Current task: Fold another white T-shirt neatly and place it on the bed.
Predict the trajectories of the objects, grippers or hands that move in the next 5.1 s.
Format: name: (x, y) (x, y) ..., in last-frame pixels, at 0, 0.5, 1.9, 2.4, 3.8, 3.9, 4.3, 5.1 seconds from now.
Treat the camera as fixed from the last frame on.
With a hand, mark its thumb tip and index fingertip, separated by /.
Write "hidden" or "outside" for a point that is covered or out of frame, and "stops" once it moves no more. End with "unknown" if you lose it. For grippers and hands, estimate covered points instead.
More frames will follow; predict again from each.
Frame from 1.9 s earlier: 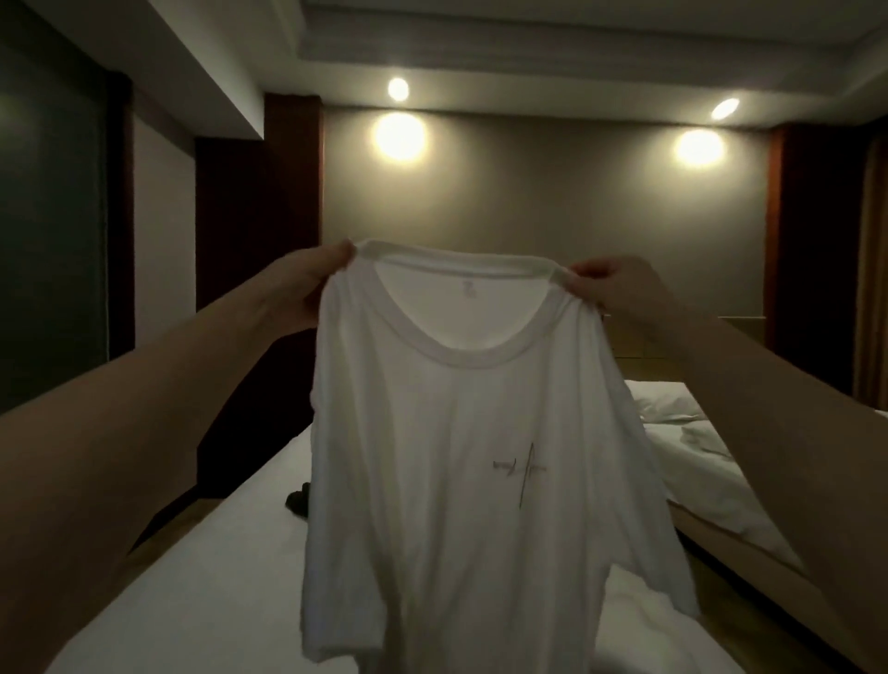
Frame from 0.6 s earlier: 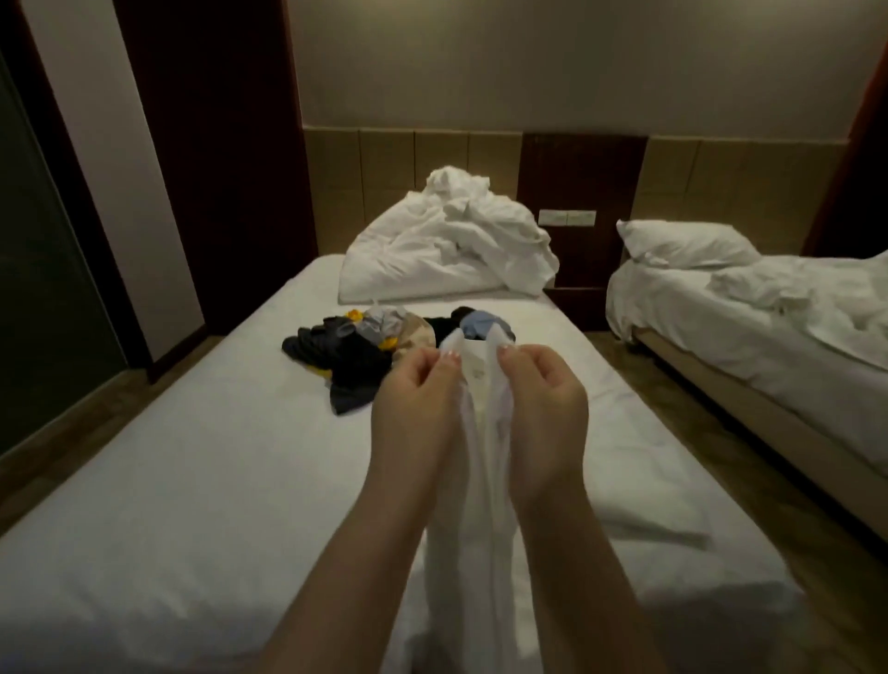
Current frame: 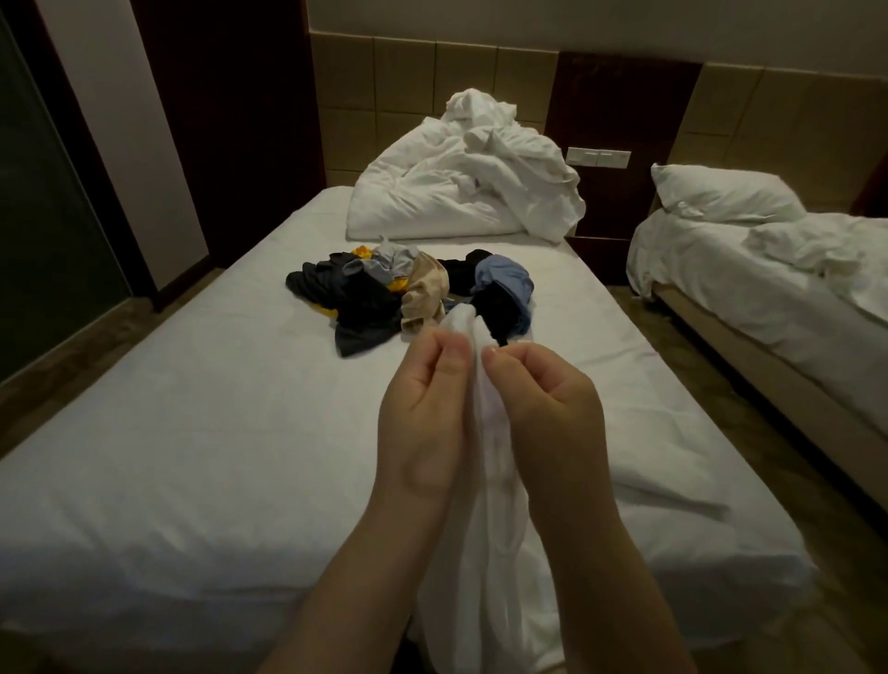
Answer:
white T-shirt: (479, 514) (472, 535) outside (675, 91) (631, 244) (629, 245) (609, 238) (616, 266)
left hand: (465, 325)/(479, 364) (480, 327)/(475, 367) outside outside (453, 266)/(412, 298) (453, 255)/(409, 299) (372, 202)/(368, 267) (576, 33)/(601, 56)

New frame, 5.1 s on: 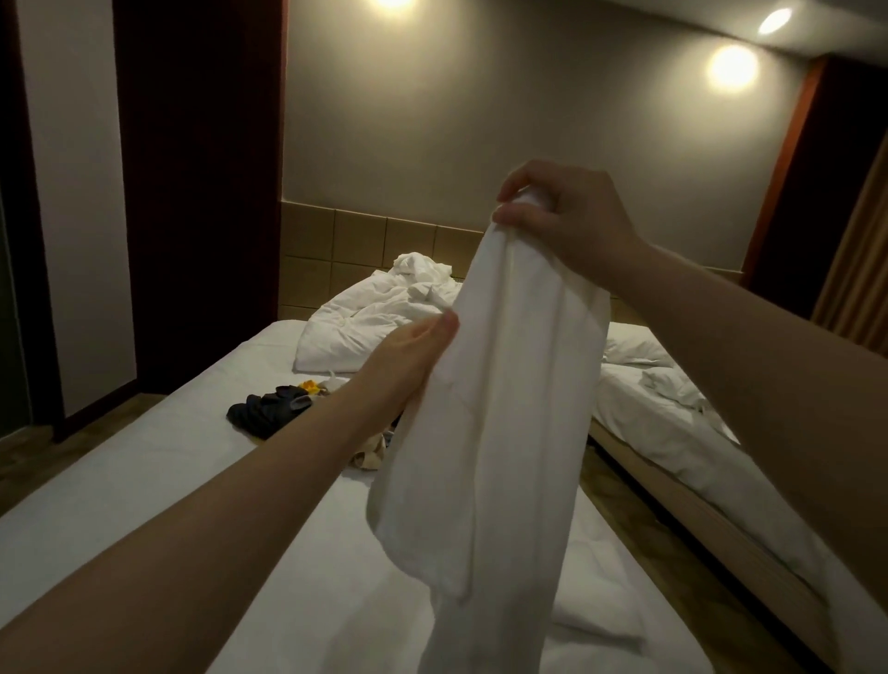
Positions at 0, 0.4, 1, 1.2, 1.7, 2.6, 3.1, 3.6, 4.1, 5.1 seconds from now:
white T-shirt: (499, 431) (491, 420) (444, 336) (435, 261) (426, 362) outside outside outside outside outside
left hand: (464, 307)/(481, 314) (405, 339)/(406, 347) (388, 220)/(386, 237) (395, 131)/(391, 144) (352, 333)/(335, 346) outside outside outside outside outside
right hand: (494, 205)/(497, 197) (503, 240)/(500, 226) (490, 208)/(495, 207) (517, 124)/(514, 123) (510, 294)/(503, 290) outside outside outside outside outside

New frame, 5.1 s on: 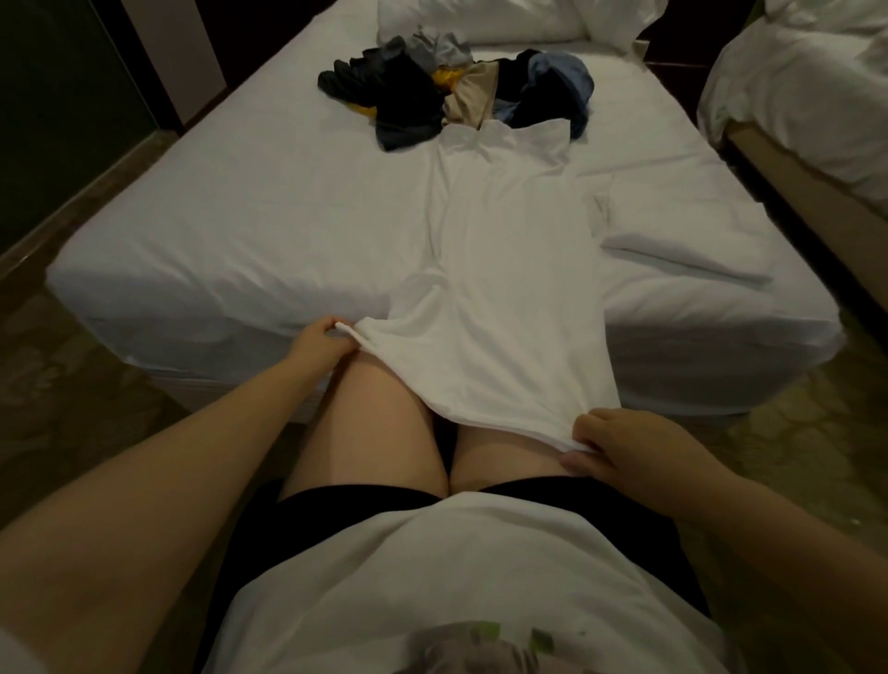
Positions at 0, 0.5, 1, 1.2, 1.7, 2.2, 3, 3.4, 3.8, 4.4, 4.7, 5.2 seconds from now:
white T-shirt: (506, 292) (508, 290) (507, 295) (511, 288) (541, 285) (526, 287) (507, 245) (519, 231) (518, 233) (521, 229) (519, 225) (509, 225)
left hand: (358, 338)/(356, 333) (327, 336)/(326, 313) (355, 339)/(353, 320) (332, 297)/(341, 275) (564, 386)/(585, 351) (472, 268)/(469, 273) (441, 185)/(435, 190) (476, 177)/(455, 190) (470, 187)/(460, 194) (477, 176)/(459, 176) (476, 154)/(472, 177) (438, 170)/(432, 181)
right hand: (554, 449)/(581, 451) (554, 448)/(584, 450) (550, 447)/(579, 450) (560, 442)/(585, 446) (567, 445)/(584, 446) (537, 281)/(535, 290) (469, 148)/(471, 136) (469, 142)/(479, 134) (480, 122)/(479, 127) (487, 112)/(488, 109) (493, 101)/(491, 96) (452, 121)/(451, 118)

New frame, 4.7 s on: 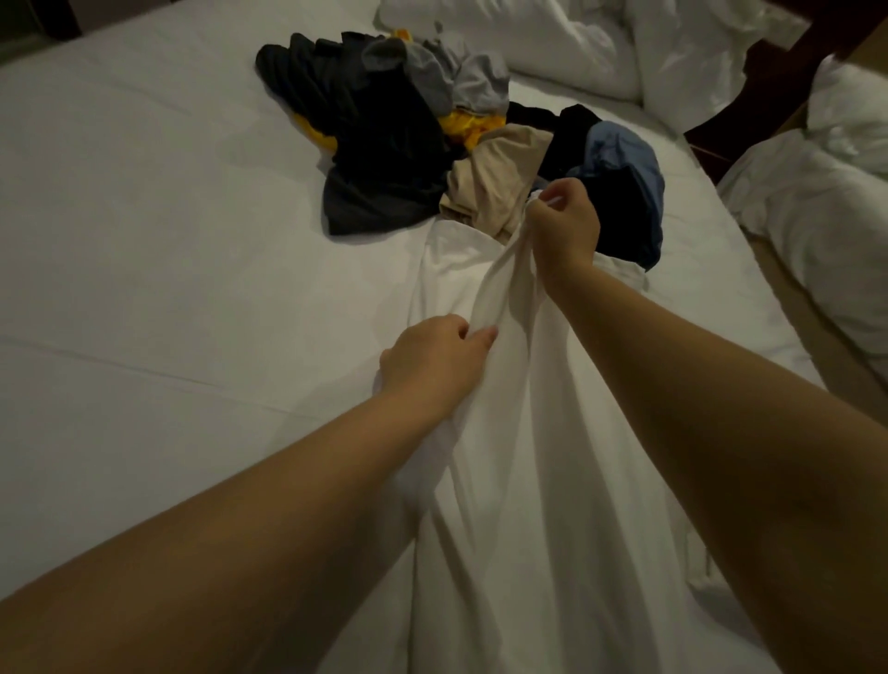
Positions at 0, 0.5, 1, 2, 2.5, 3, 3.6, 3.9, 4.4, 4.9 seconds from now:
white T-shirt: (541, 466) (521, 453) (528, 516) outside outside outside hidden hidden outside (497, 485)
left hand: (492, 320)/(474, 346) (413, 329)/(398, 340) (420, 402)/(429, 381) outside outside unknown
right hand: (537, 207)/(539, 204) (459, 212)/(458, 206) (469, 325)/(492, 284) outside unknown

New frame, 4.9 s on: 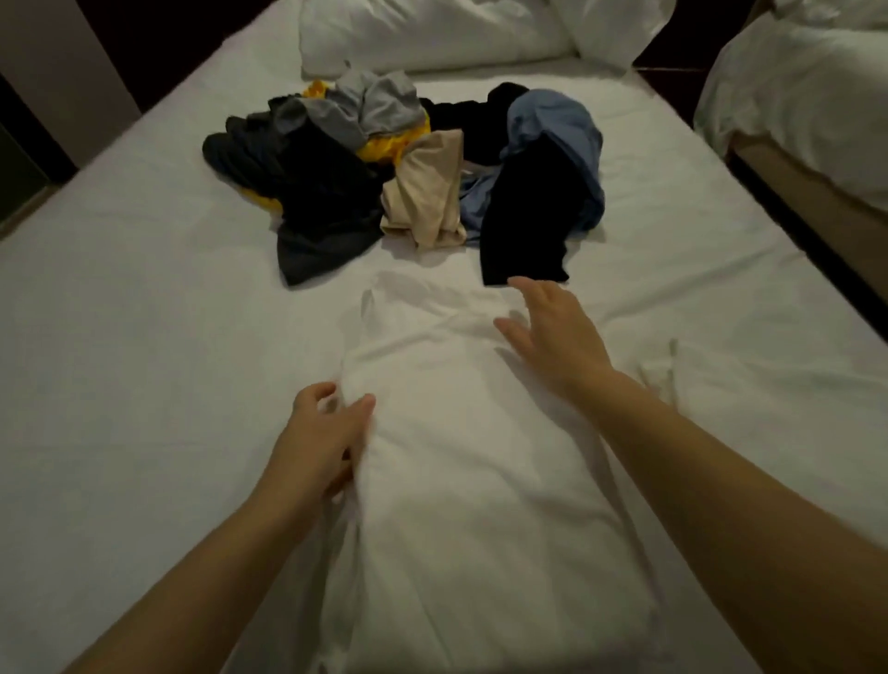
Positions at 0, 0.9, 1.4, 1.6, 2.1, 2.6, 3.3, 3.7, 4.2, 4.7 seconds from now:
white T-shirt: (479, 466) (471, 460) (475, 467) (478, 463) (488, 567) outside (466, 438) (466, 458) (669, 428) (738, 428)
left hand: (367, 387)/(344, 382) (366, 604)/(356, 603) outside (376, 646)/outside outside outside (371, 348)/(368, 363) (408, 453)/(358, 388) (621, 421)/(653, 341) (735, 406)/(702, 346)
right hand: (500, 314)/(514, 272) (619, 626)/(633, 617) (632, 617)/(635, 594) (668, 619)/(664, 650) outside outside (591, 360)/(597, 357) (532, 451)/(576, 399) (851, 460)/(872, 382) outside

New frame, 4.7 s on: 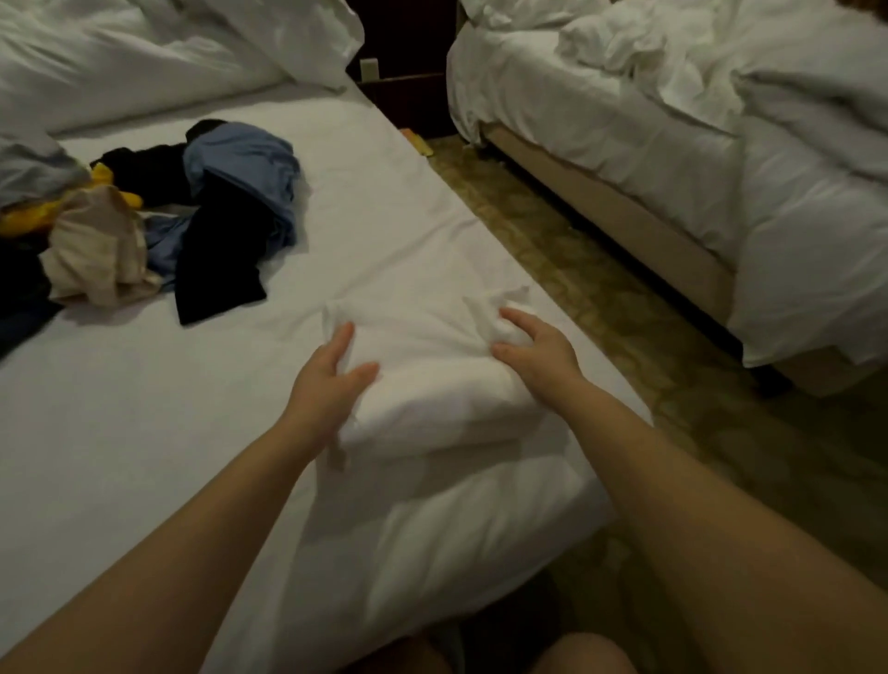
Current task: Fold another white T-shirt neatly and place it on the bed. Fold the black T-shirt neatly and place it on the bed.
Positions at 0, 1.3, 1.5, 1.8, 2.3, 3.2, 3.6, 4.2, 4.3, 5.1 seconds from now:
white T-shirt: (433, 372) (467, 342) stops
black T-shirt: (226, 247) (226, 247) (226, 247) (226, 247) (209, 243) outside (10, 457) outside outside outside
left hand: (376, 362)/(351, 321) (180, 348)/(153, 284) outside (37, 344)/(12, 303) (112, 358)/(77, 317) outside outside outside outside outside
right hand: (491, 343)/(499, 307) (227, 309)/(259, 254) (113, 307)/(146, 252) (152, 302)/(189, 269) (178, 299)/(187, 305) outside (16, 529)/(105, 489) outside (14, 442)/(0, 446) outside

